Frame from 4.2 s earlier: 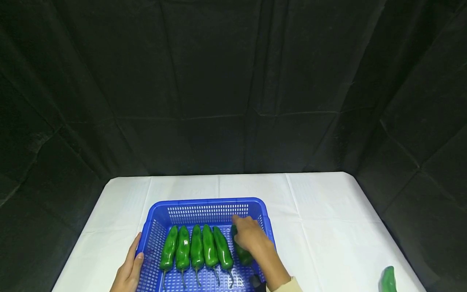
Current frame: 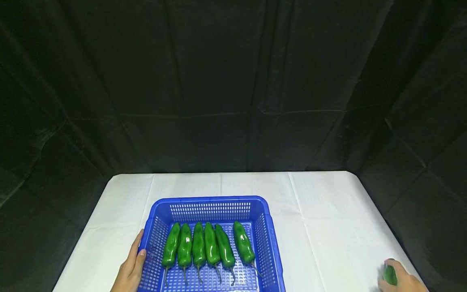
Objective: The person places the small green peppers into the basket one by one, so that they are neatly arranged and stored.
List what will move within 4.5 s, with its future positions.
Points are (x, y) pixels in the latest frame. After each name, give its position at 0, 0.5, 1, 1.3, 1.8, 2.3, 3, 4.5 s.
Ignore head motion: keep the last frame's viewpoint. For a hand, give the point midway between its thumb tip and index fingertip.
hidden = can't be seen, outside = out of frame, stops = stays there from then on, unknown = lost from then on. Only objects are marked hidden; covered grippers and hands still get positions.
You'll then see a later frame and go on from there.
small green pepper: hidden (382, 259) (361, 242) (346, 230) (323, 215) (297, 207) (255, 205) (251, 250)

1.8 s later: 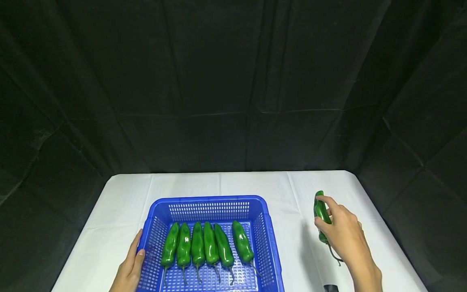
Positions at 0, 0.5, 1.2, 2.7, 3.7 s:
small green pepper: (322, 214) (296, 207) (254, 205) (250, 249) (250, 248)
right hand: (322, 206) (297, 198) (256, 199) (253, 229) (247, 207)

